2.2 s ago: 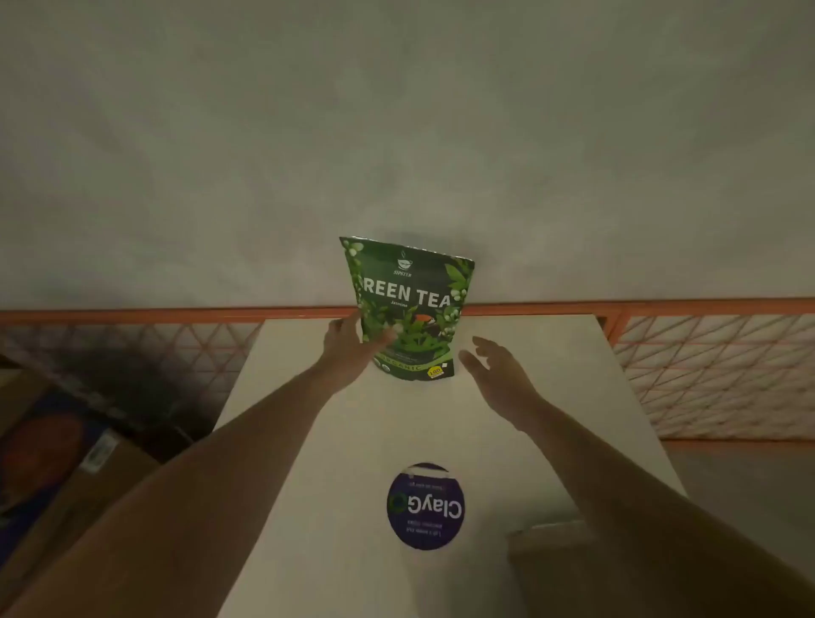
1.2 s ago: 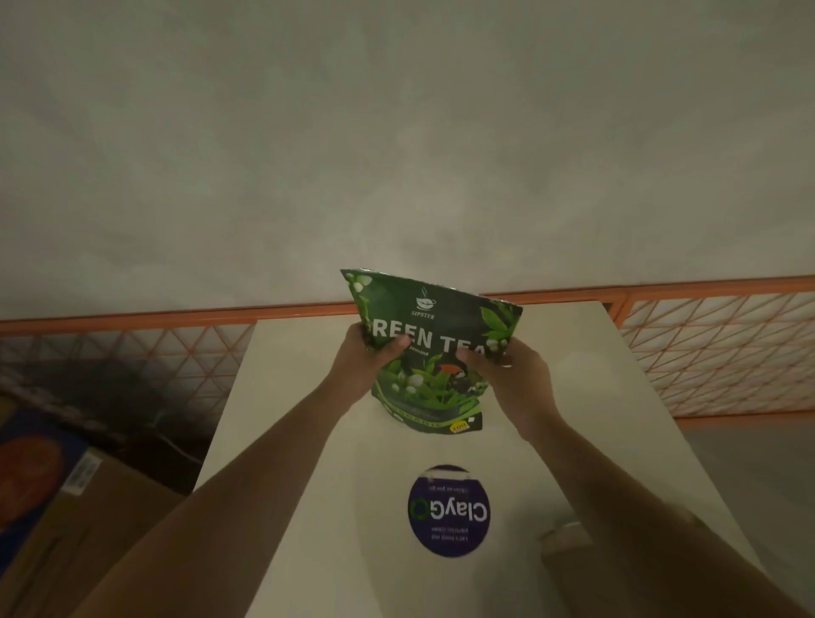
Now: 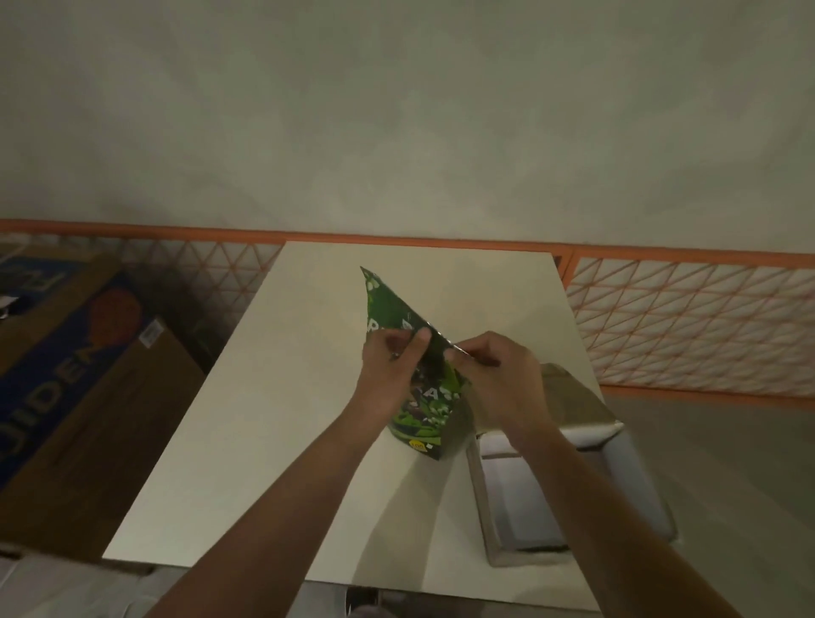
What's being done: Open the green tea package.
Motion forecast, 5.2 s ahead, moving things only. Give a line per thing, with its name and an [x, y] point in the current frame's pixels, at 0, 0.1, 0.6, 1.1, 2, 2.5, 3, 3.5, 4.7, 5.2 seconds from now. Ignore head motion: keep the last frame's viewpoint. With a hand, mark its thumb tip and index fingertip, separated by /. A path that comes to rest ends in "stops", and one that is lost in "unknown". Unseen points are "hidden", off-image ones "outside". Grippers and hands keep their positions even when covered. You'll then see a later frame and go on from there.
green tea pouch: [415, 370] [419, 376] [419, 376] [409, 376] [412, 384] [415, 385] [422, 390] [418, 393] [416, 403] [421, 386]
left hand: [436, 317]/[423, 340] [435, 332]/[433, 352] [437, 343]/[434, 362] [429, 360]/[431, 377] [424, 383]/[429, 395] [413, 341]/[420, 365] [411, 353]/[424, 363] [412, 325]/[415, 354] [405, 300]/[404, 320] [410, 322]/[391, 315]
right hand: [450, 351]/[454, 354] [450, 350]/[449, 357] [452, 361]/[444, 369] [443, 371]/[433, 375] [444, 401]/[434, 399] [432, 380]/[422, 372] [441, 371]/[423, 375] [428, 348]/[414, 341] [426, 339]/[413, 340] [446, 327]/[450, 329]

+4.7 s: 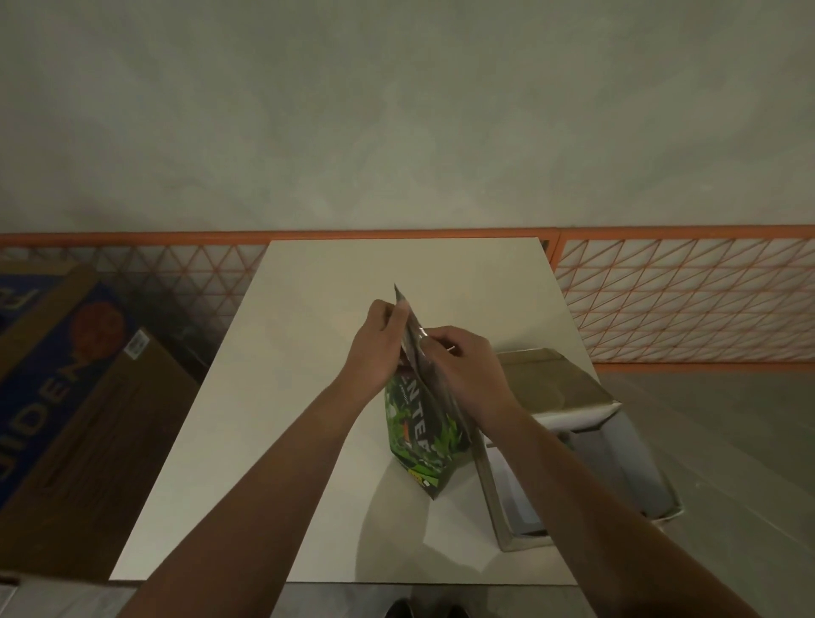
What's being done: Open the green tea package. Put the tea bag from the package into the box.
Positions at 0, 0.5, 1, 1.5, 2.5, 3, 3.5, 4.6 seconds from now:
green tea pouch: [422, 401] [426, 384] [414, 371] [409, 364] [419, 350] [413, 365] [418, 379] [462, 443]
pyramid tea bag: hidden hidden hidden hidden hidden hidden [431, 373] [507, 468]
left hand: [403, 298]/[403, 318] [410, 320]/[390, 315] [389, 350]/[379, 298] [374, 318]/[378, 307] [380, 317]/[374, 310] [398, 321]/[394, 310] [404, 329]/[398, 316] [444, 397]/[442, 390]
right hand: [428, 337]/[414, 338] [446, 323]/[451, 325] [441, 340]/[457, 320] [444, 329]/[456, 323] [461, 351]/[472, 335] [413, 362]/[410, 351] [432, 359]/[428, 358] [508, 462]/[508, 458]

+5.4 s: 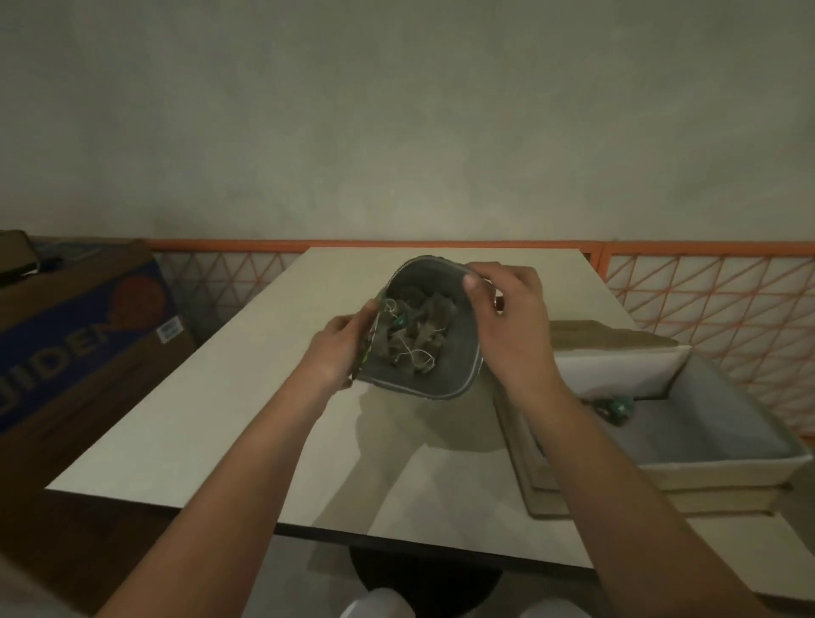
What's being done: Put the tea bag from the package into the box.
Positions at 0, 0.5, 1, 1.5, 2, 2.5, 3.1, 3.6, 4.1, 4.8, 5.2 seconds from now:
green tea pouch: [419, 327] [392, 340] [407, 333] [406, 321] [414, 326] [401, 325] [415, 315] [437, 305] [459, 306] [455, 310] [453, 310]
pyramid tea bag: hidden hidden hidden hidden hidden hidden [438, 348] [472, 314] [568, 348] [555, 428] hidden
left hand: [371, 295]/[370, 320] [345, 273]/[416, 330] [381, 293]/[426, 311] [381, 302]/[427, 312] [383, 279]/[366, 260] [428, 257]/[443, 235] [417, 240]/[409, 233] [448, 236]/[426, 236] [472, 227]/[455, 225] [474, 252]/[470, 243] [464, 251]/[464, 241]
right hand: [471, 275]/[463, 264] [417, 286]/[404, 276] [426, 286]/[415, 272] [435, 299]/[425, 291] [462, 286]/[450, 273] [447, 281]/[458, 288] [432, 340]/[442, 335] [486, 307]/[488, 308] [581, 334]/[585, 330] [538, 368]/[530, 350] [528, 360]/[521, 365]

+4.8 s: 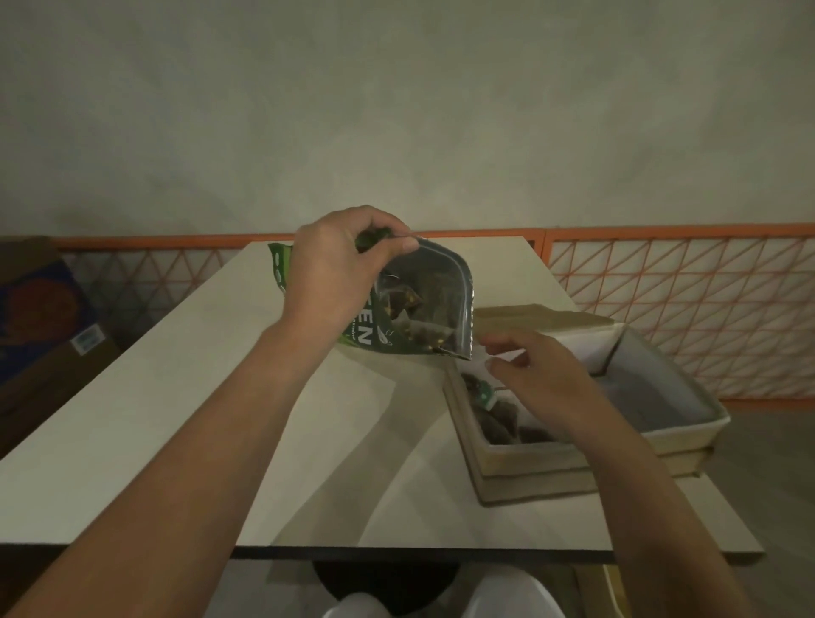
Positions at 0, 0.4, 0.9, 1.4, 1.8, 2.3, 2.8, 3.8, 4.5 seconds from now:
green tea pouch: [395, 298] [393, 298] [402, 310] [388, 310] [380, 313] [392, 316] [388, 313] [351, 310] [343, 295]
pyramid tea bag: hidden [482, 373] [518, 389] hidden hidden hidden hidden hidden hidden
pyramid tea bag: hidden hidden hidden [384, 334] [403, 322] [516, 333] [492, 408] hidden hidden
left hand: [412, 236]/[407, 227] [401, 235]/[400, 225] [408, 239]/[407, 225] [408, 251]/[407, 235] [390, 240]/[388, 225] [399, 236]/[398, 223] [393, 239]/[392, 223] [304, 303]/[369, 325] [325, 271]/[377, 270]
right hand: [484, 354]/[475, 336] [473, 347]/[466, 352] [508, 332]/[501, 338] [383, 332]/[371, 321] [412, 314]/[410, 312] [527, 315]/[532, 316] [480, 385]/[495, 411] [379, 244]/[387, 236] [332, 238]/[325, 226]

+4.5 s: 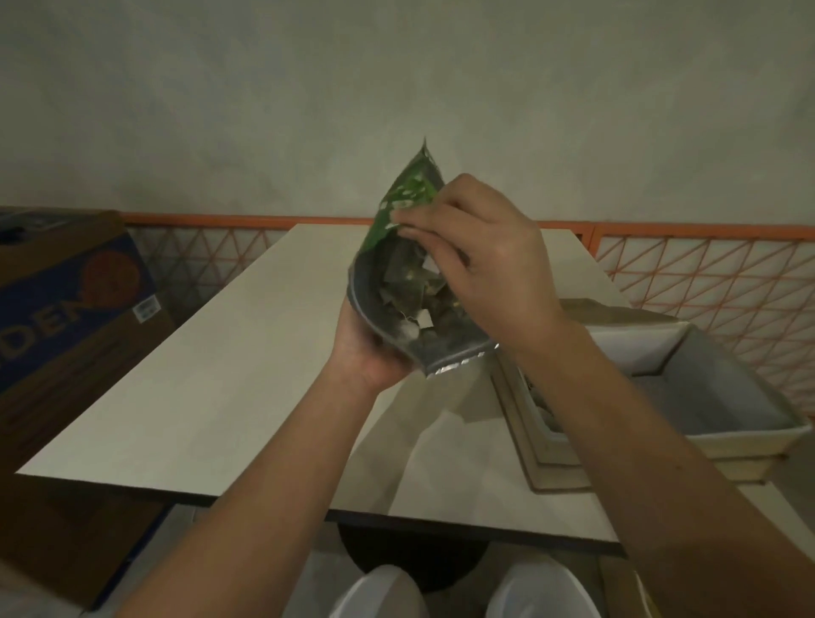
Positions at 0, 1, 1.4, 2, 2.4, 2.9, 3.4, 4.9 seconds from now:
green tea pouch: [414, 274] [432, 298] [425, 285] [448, 285] [461, 289] [459, 282] [472, 289] [468, 278]
pyramid tea bag: hidden [429, 336] [432, 325] [579, 310] [561, 404] hidden hidden hidden
pyramid tea bag: hidden hidden hidden [437, 321] [448, 325] [447, 325] [593, 286] hidden
left hand: [397, 249]/[444, 252] [398, 258]/[466, 281] [392, 280]/[451, 283] [409, 282]/[453, 276] [422, 287]/[468, 281] [429, 291]/[472, 288] [434, 287]/[482, 281] [443, 278]/[488, 277]
right hand: [413, 216]/[404, 205] [459, 254]/[457, 234] [425, 343]/[438, 320] [580, 293]/[595, 294] [554, 337]/[553, 338] [448, 329]/[452, 316] [597, 276]/[604, 280] [495, 288]/[493, 289]

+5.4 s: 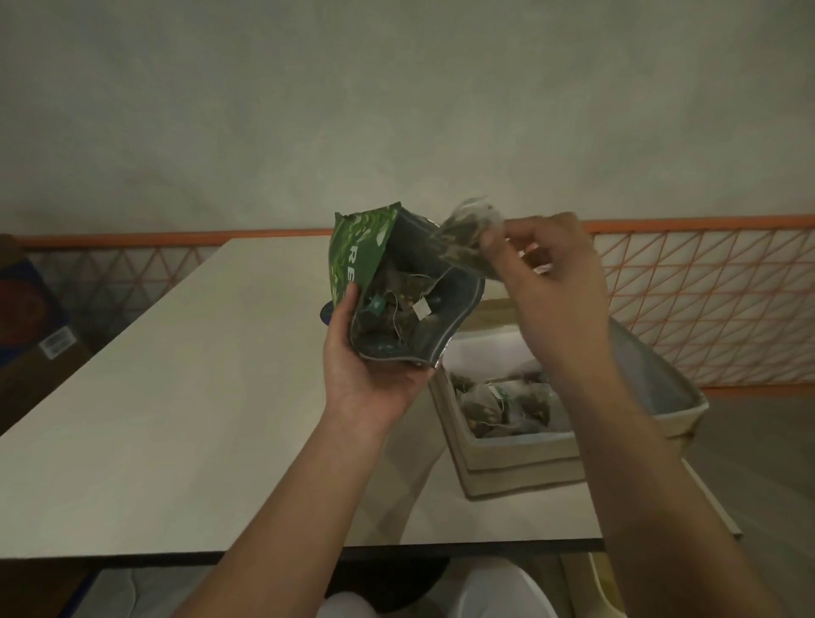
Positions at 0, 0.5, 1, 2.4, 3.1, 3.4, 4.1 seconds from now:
pyramid tea bag: [467, 238] [535, 288] [501, 391] hidden hidden hidden hidden
pyramid tea bag: hidden hidden [418, 325] [412, 334] [409, 331] [547, 352] [485, 393]
right hand: [486, 227]/[483, 231] [554, 291]/[553, 297] [501, 383]/[498, 386] [498, 330]/[499, 339] [463, 322]/[456, 324] [527, 285]/[520, 288] [499, 399]/[491, 380]

